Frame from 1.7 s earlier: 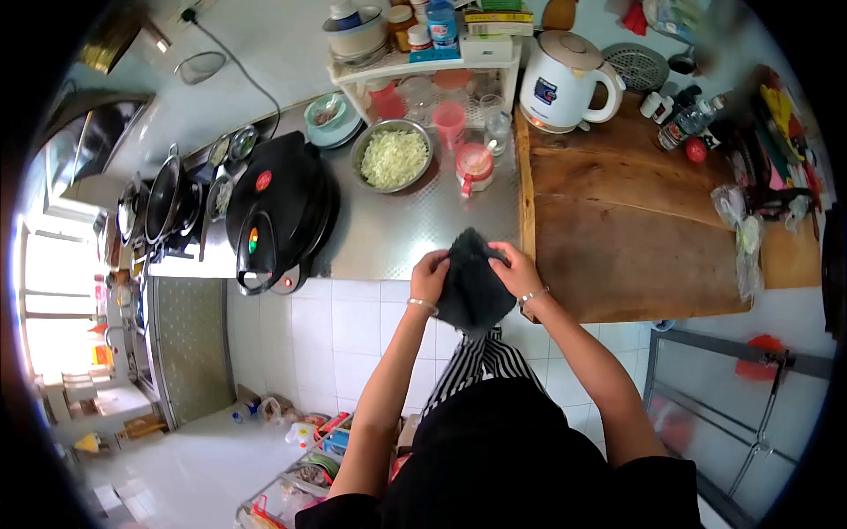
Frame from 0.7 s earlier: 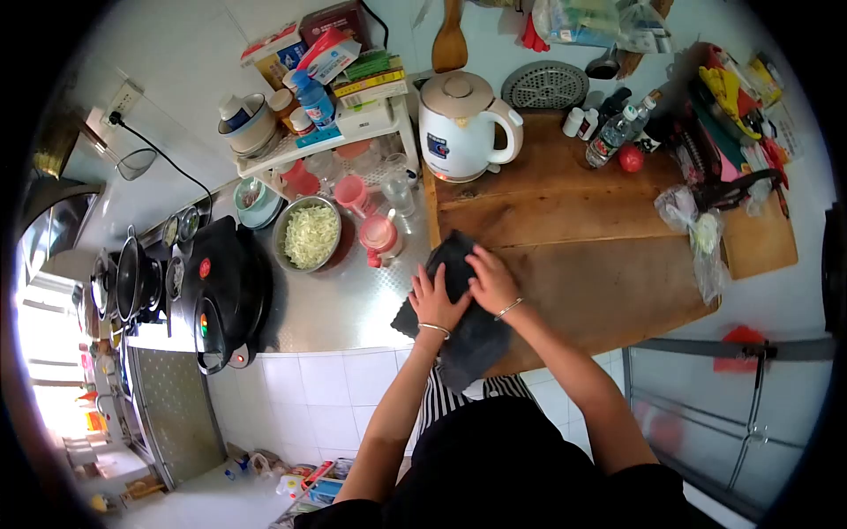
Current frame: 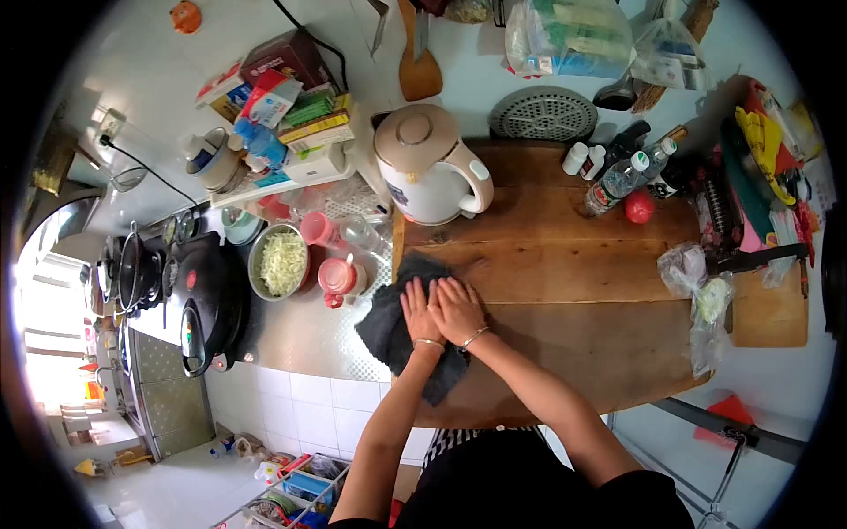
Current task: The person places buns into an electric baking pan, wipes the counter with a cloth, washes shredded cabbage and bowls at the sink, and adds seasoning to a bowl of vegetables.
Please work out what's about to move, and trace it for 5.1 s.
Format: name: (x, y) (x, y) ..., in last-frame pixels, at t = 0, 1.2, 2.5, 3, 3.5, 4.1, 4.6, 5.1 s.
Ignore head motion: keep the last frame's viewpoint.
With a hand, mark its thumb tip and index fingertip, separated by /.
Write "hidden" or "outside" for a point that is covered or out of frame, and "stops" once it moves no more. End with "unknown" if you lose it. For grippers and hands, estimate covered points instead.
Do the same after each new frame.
dark gray cloth: (413, 324) (544, 221) (431, 413) (379, 467) (294, 392) (244, 354) (263, 431) (281, 447)
left hand: (443, 301)/(431, 280) (562, 218)/(561, 196) (478, 415)/(470, 394) (360, 443)/(369, 436) (299, 400)/(292, 387) (251, 372)/(260, 366) (260, 425)/(274, 417) (263, 435)/(274, 428)
right hand: (433, 306)/(440, 284) (559, 218)/(571, 202) (466, 431)/(473, 397) (376, 467)/(363, 435) (292, 379)/(296, 360) (253, 350)/(248, 340) (259, 414)/(268, 415) (282, 437)/(291, 437)

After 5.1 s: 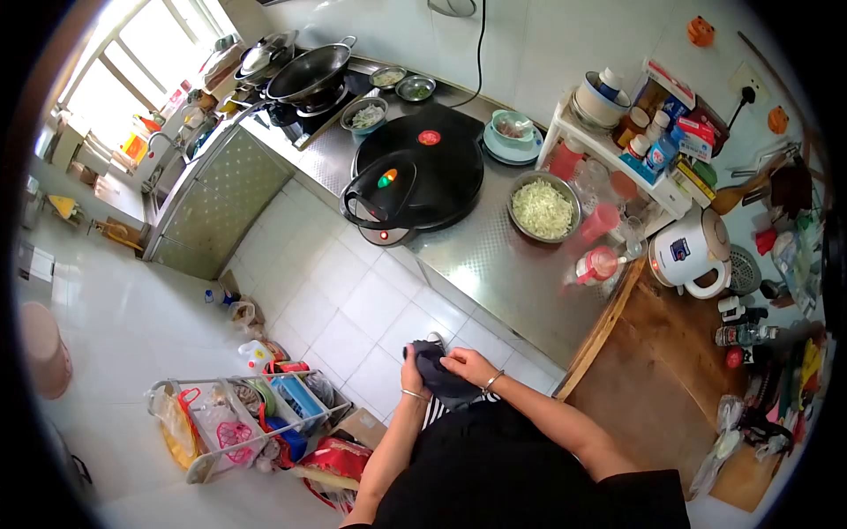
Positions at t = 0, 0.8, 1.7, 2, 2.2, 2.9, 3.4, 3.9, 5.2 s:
dark gray cloth: (441, 373) (321, 320) (304, 179) (316, 158) (311, 159) (298, 142) (312, 149) stops
left hand: (406, 345)/(425, 345) (311, 322)/(309, 312) (280, 170)/(285, 167) (309, 151)/(313, 141) (304, 155)/(307, 146) (288, 143)/(293, 140) (302, 143)/(305, 140) (255, 93)/(260, 86) (262, 98)/(266, 96)
right hand: (442, 361)/(444, 366) (317, 311)/(325, 317) (307, 161)/(315, 157) (319, 153)/(329, 143) (314, 151)/(319, 141) (300, 133)/(304, 126) (316, 142)/(323, 132) (273, 98)/(276, 107) (272, 108)/(271, 109)

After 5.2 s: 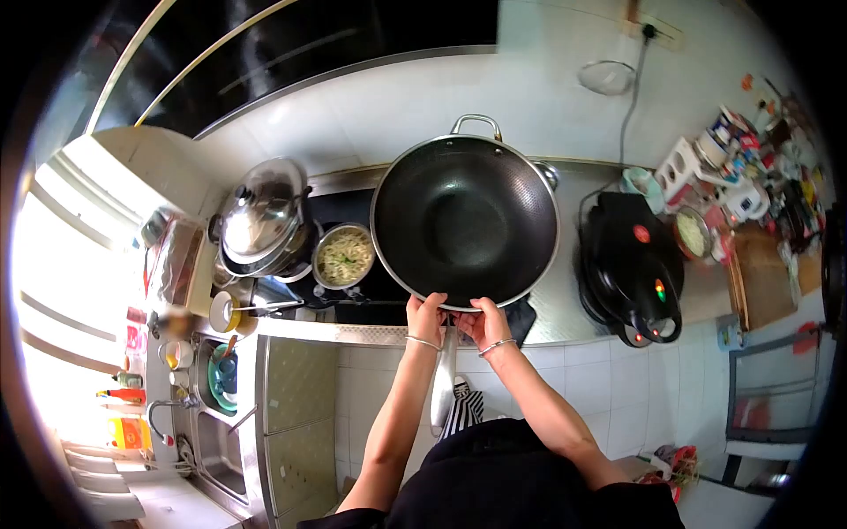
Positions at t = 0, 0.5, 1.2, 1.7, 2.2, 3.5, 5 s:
black wok with steel handle: (464, 222) (633, 278) (749, 291) (770, 293) (771, 277) (768, 262) (768, 262)
large steel bowl: (691, 234) (691, 234) (691, 234) (691, 234) (691, 234) (691, 234) (705, 254)
shredded cabbage: (690, 234) (690, 234) (690, 234) (690, 234) (690, 234) (690, 234) (704, 253)
left hand: (441, 294)/(441, 287) (612, 357)/(611, 346) (733, 325)/(733, 322) (762, 317)/(761, 316) (768, 306)/(765, 301) (767, 288)/(758, 284) (712, 275)/(701, 268)
right hand: (475, 300)/(465, 301) (636, 361)/(626, 361) (742, 340)/(734, 334) (766, 329)/(761, 327) (774, 310)/(769, 310) (793, 279)/(792, 287) (719, 268)/(715, 267)

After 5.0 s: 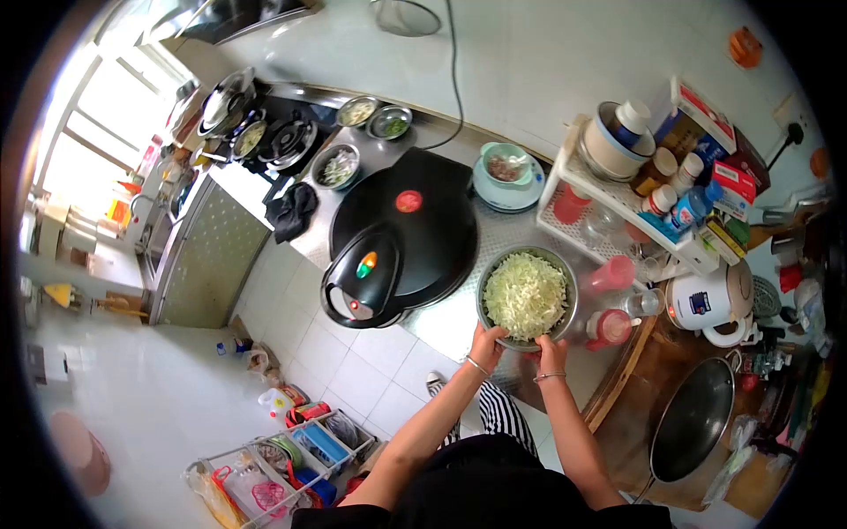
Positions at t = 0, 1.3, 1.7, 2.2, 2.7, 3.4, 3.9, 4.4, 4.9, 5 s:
large steel bowl: (527, 298) (200, 296) (172, 285) (158, 250) (149, 236) stops
shredded cabbage: (525, 295) (204, 297) (175, 286) (160, 251) (151, 237) (152, 234) (159, 229) stops
left hand: (506, 329)/(502, 308) (180, 322)/(190, 312) (159, 305)/(166, 298) (140, 268)/(148, 260) (139, 249)/(143, 250) (143, 229)/(141, 232) (149, 225)/(148, 229) (142, 227)/(141, 231) (142, 217)/(144, 219) (143, 218)/(144, 220)
right hand: (540, 336)/(540, 332) (200, 292)/(202, 291) (167, 273)/(170, 276) (154, 237)/(156, 240) (146, 224)/(150, 228) (147, 229)/(152, 227) (149, 222)/(153, 222) stops

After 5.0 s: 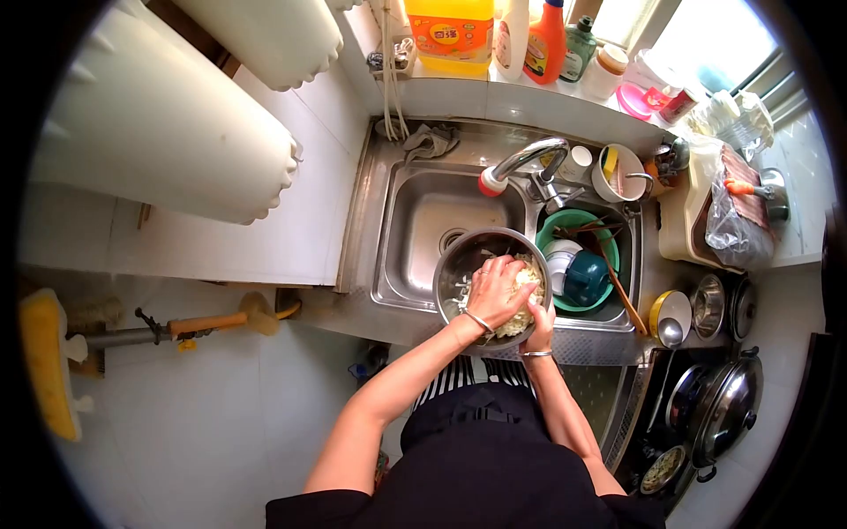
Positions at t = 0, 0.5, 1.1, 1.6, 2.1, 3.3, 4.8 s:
large steel bowl: (492, 288) (489, 277) (472, 285) (486, 273) (491, 252) (461, 217) (458, 270)
shredded cabbage: (510, 292) (502, 282) (495, 284) (516, 271) (523, 244) (502, 201) (471, 275)
left hand: (533, 290)/(521, 264) (477, 269)/(455, 249) (520, 291)/(497, 248) (531, 276)/(515, 242) (533, 246)/(516, 211) (513, 201)/(484, 166) (502, 275)/(504, 258)
right hand: (533, 302)/(532, 277) (529, 297)/(531, 270) (513, 304)/(524, 272) (527, 299)/(544, 254) (530, 275)/(551, 218) (497, 231)/(516, 160) (509, 268)/(498, 251)

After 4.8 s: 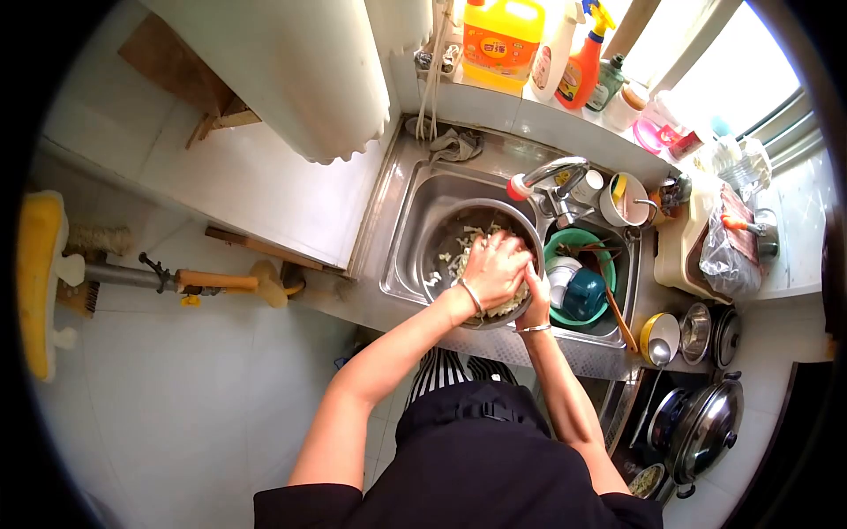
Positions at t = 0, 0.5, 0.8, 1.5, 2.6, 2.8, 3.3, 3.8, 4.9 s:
large steel bowl: (482, 263) (488, 260) (491, 257) (497, 253) (519, 218) (517, 215) (501, 230) (486, 250) (491, 258)
shredded cabbage: (495, 268) (499, 267) (503, 262) (515, 254) (547, 213) (547, 210) (527, 227) (500, 248) (487, 254)
left hand: (525, 271)/(527, 256) (479, 250)/(467, 237) (472, 249)/(465, 251) (522, 244)/(485, 228) (551, 213)/(532, 193) (549, 207)/(527, 188) (527, 220)/(504, 206) (527, 281)/(527, 238) (510, 296)/(517, 291)
right hand: (531, 266)/(520, 251) (525, 277)/(529, 256) (523, 275)/(533, 251) (529, 281)/(547, 253) (552, 258)/(588, 207) (549, 253)/(587, 201) (540, 253)/(555, 216) (535, 261)/(526, 246) (543, 265)/(529, 256)

